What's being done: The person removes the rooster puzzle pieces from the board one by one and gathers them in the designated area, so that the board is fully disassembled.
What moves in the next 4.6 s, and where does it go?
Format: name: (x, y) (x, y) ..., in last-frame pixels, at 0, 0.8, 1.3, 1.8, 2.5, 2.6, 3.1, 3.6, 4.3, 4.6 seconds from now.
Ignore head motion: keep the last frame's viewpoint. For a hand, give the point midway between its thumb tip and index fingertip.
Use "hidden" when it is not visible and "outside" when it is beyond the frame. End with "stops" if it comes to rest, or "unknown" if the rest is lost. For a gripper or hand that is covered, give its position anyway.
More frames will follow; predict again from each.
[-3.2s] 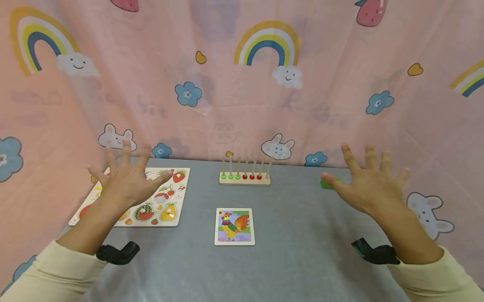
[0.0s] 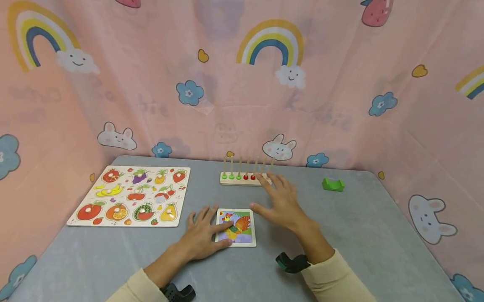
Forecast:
jigsaw piece with red sun and rooster head: (225, 216) (225, 216) (225, 216) (225, 216) (225, 215) (225, 215) (225, 214) (226, 213) (236, 206) (250, 202)
right hand: (260, 189) (239, 199) (236, 207) (236, 214) (235, 213) (236, 213) (234, 213) (235, 212) (245, 205) (259, 201)

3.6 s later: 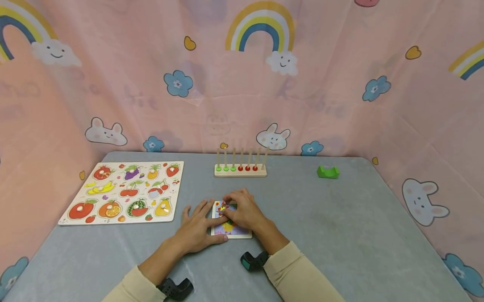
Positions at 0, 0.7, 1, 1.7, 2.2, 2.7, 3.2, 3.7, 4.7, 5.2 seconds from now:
jigsaw piece with red sun and rooster head: (222, 206) (231, 198) (245, 194) (270, 190) (286, 191) (288, 196) (288, 200) stops
right hand: (230, 204) (240, 197) (254, 192) (279, 189) (295, 190) (297, 195) (297, 198) (299, 187) (264, 180) (245, 184)

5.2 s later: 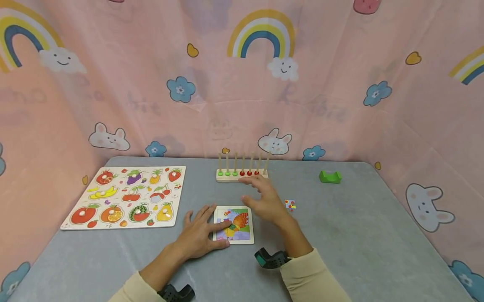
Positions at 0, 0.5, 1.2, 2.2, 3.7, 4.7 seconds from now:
light blue jigsaw piece: (233, 213) (233, 213) (233, 212) (234, 212) (235, 212) (258, 197)
right hand: (247, 189) (239, 198) (237, 211) (239, 209) (238, 211) (264, 196)

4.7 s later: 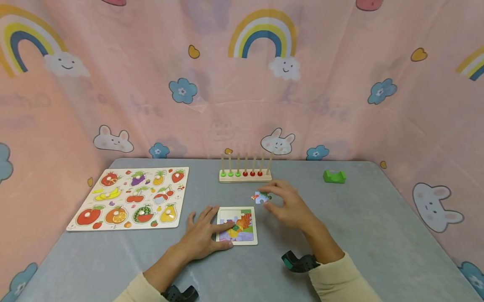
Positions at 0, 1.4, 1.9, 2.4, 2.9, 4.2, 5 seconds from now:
light blue jigsaw piece: (261, 197) (313, 193) (312, 199) (312, 203) (314, 205) hidden (314, 206)
right hand: (267, 197) (319, 193) (318, 198) (319, 202) (320, 203) (300, 183) (265, 187)

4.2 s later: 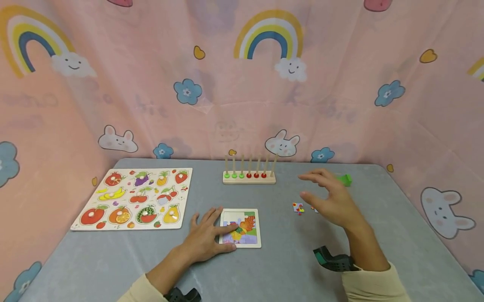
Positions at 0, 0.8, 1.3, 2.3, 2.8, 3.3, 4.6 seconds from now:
right hand: (306, 186) (269, 189) (258, 196) (254, 213) (254, 215) (254, 216) (258, 209)

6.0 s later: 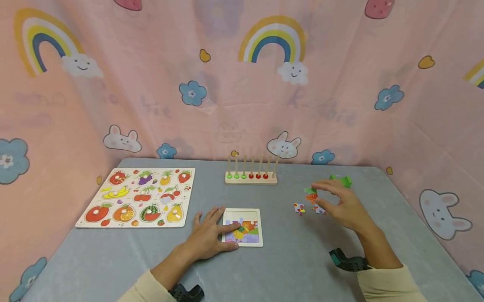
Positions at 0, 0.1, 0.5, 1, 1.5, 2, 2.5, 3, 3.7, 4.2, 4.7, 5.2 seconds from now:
green and orange jigsaw piece: (311, 195) (316, 196) (331, 197) (340, 203) (341, 210) (342, 211) hidden hidden (342, 212) stops
right hand: (318, 193) (323, 193) (336, 195) (346, 201) (347, 205) (349, 207) (338, 197) (315, 198) (283, 196) (258, 202) (246, 211) (242, 219)

